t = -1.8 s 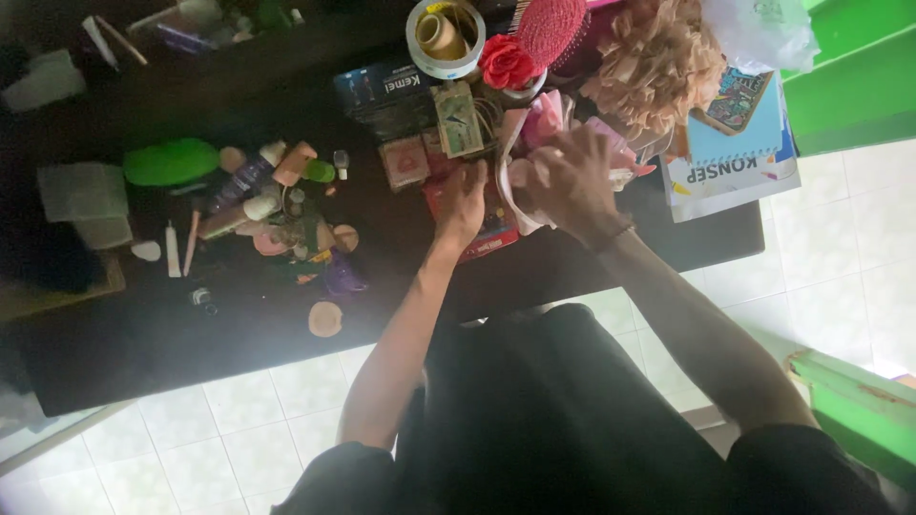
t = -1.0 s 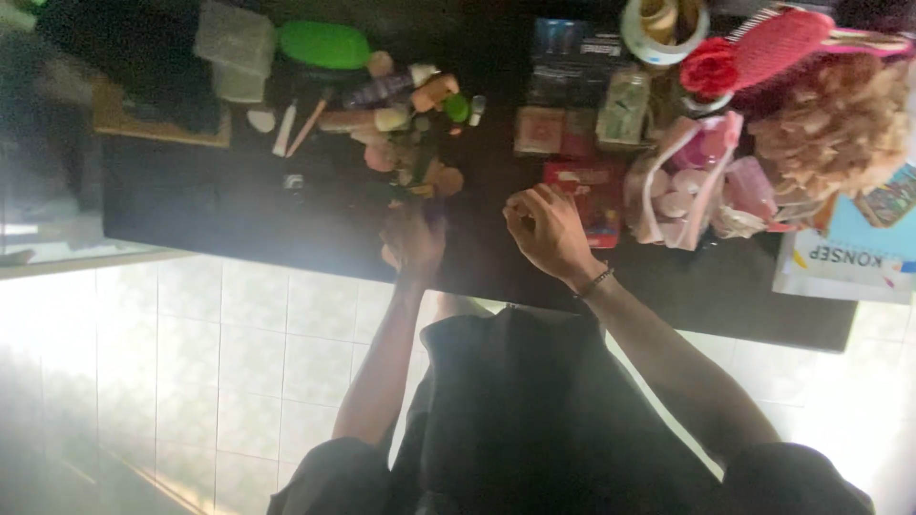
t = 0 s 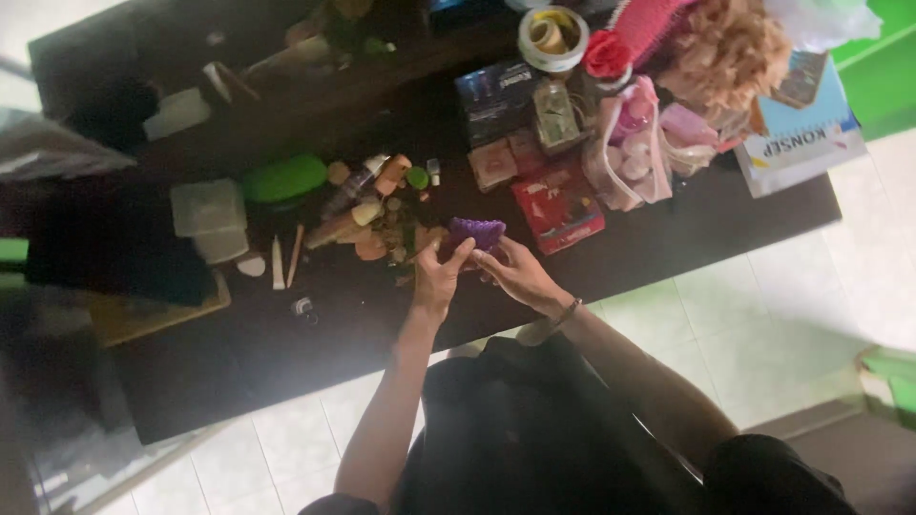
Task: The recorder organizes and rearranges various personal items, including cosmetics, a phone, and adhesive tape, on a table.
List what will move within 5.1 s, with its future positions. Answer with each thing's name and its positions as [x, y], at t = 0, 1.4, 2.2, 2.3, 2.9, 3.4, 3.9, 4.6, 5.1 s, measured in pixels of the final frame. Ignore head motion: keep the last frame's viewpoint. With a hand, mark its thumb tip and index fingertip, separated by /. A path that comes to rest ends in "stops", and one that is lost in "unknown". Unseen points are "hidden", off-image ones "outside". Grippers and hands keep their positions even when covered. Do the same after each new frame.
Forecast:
purple hair claw clip: [477, 232] [697, 123] [667, 125] [667, 125] [676, 139] [682, 127] [678, 127] stops
round peach blush compact: [477, 291] [477, 291] [477, 291] [477, 291] [477, 291] [477, 291] [477, 291] [436, 311] [400, 304]
pink cosmetic pouch: [627, 146] [646, 135] [633, 142] [635, 139] [637, 135] [649, 134] stops
left hand: [470, 244]/[466, 241] [687, 167]/[664, 155] [672, 179]/[670, 156] [673, 178]/[672, 155] [683, 172]/[673, 168] [665, 165]/[649, 174] [586, 192]/[577, 207] [451, 314]/[411, 298] [403, 306]/[413, 297]
right hand: [477, 256]/[475, 249] [731, 127]/[710, 103] [712, 138]/[675, 127] [714, 144]/[671, 132] [701, 129]/[669, 118] [706, 121]/[677, 104] [685, 136]/[681, 103] [476, 295]/[468, 267] [466, 292]/[469, 274]

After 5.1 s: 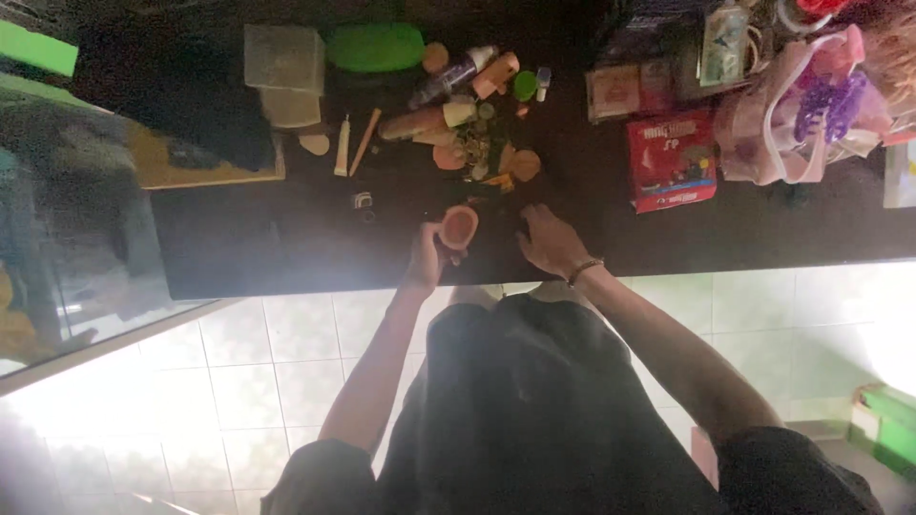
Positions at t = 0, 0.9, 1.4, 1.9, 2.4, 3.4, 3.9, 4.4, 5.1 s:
round peach blush compact: [458, 226] [422, 212] [417, 210] [453, 185] [530, 163] [550, 163] [553, 169] [541, 156] [560, 153]
round tan powder puff: [525, 164] [525, 164] [517, 159] [558, 148] [558, 151] [570, 165] [556, 171] [563, 152] [557, 154]
left hand: [448, 230]/[459, 224] [403, 206]/[431, 197] [397, 201]/[433, 194] [428, 172]/[465, 177] [501, 139]/[544, 159] [520, 137]/[556, 177] [520, 133]/[570, 168] [512, 139]/[555, 150] [542, 151]/[569, 150]
right hand: [519, 235]/[525, 216] [515, 208]/[529, 184] [534, 168]/[531, 161] [575, 149]/[570, 146] [570, 167]/[568, 156] [581, 175]/[584, 159] [563, 180]/[559, 162] [565, 156]/[570, 158] [560, 161]/[558, 170]

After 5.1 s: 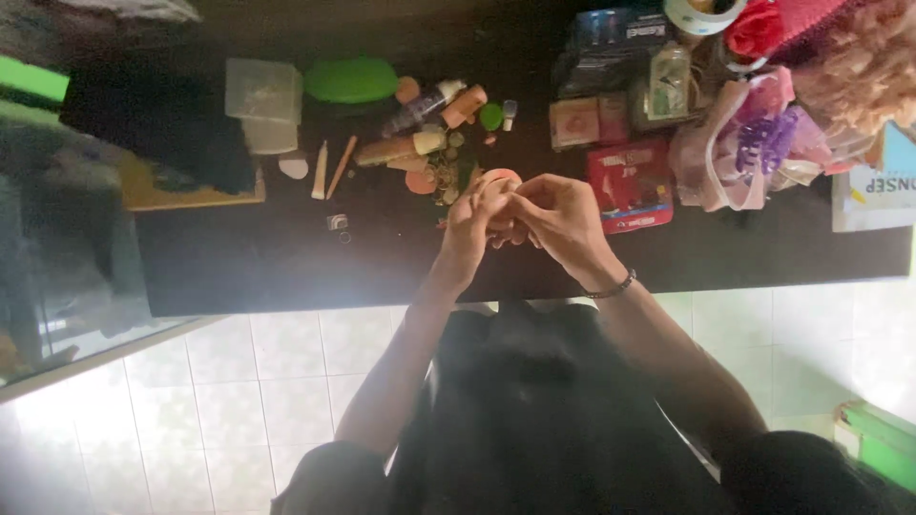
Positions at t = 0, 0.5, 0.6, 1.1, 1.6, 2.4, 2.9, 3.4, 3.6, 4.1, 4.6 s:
round peach blush compact: [499, 190] [537, 233] [552, 230] [637, 227] [641, 229] [565, 174] stops
round tan powder puff: [501, 189] [538, 230] [553, 227] [636, 225] [641, 228] [565, 172] stops
left hand: [489, 186]/[519, 182] [528, 225]/[531, 230] [542, 225]/[540, 228] [612, 230]/[606, 229] [612, 233]/[607, 223] [552, 179]/[537, 172] [456, 196]/[447, 170] [393, 214]/[394, 191] [387, 215]/[389, 194] [392, 189]/[384, 160] [398, 191]/[381, 164]
right hand: [510, 193]/[510, 200] [541, 241]/[538, 233] [560, 236]/[558, 231] [645, 237]/[633, 230] [649, 244]/[638, 237] [551, 242]/[560, 216] [506, 241]/[502, 220] [455, 196]/[471, 199] [454, 193]/[471, 195] [435, 214]/[467, 171] [457, 199]/[459, 188]

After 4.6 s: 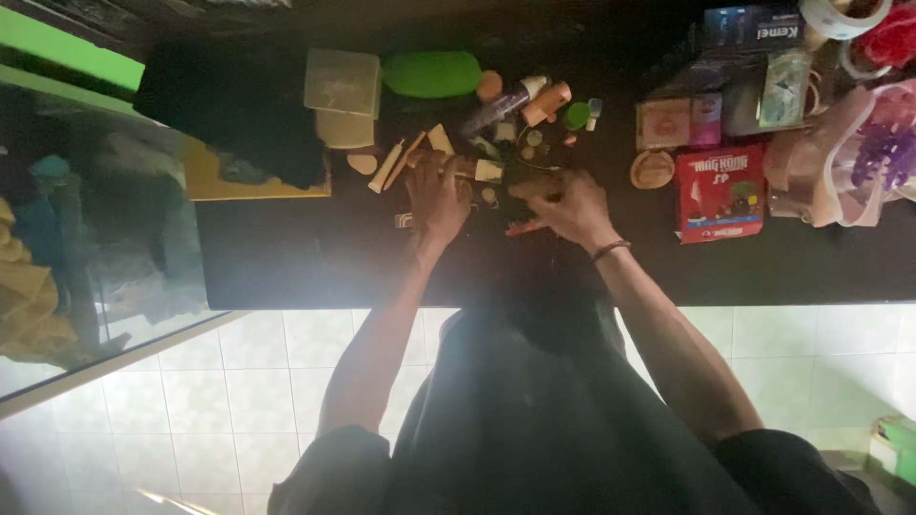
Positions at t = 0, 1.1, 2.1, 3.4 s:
square tan powder compact: [532, 189] [585, 190] [589, 184] [615, 185]
left hand: [470, 185]/[456, 157] [591, 185]/[583, 167] [592, 185]/[591, 171] [499, 193]/[473, 177]
right hand: [535, 198]/[535, 187] [636, 199]/[681, 156] [642, 208]/[655, 166] [637, 208]/[639, 168]

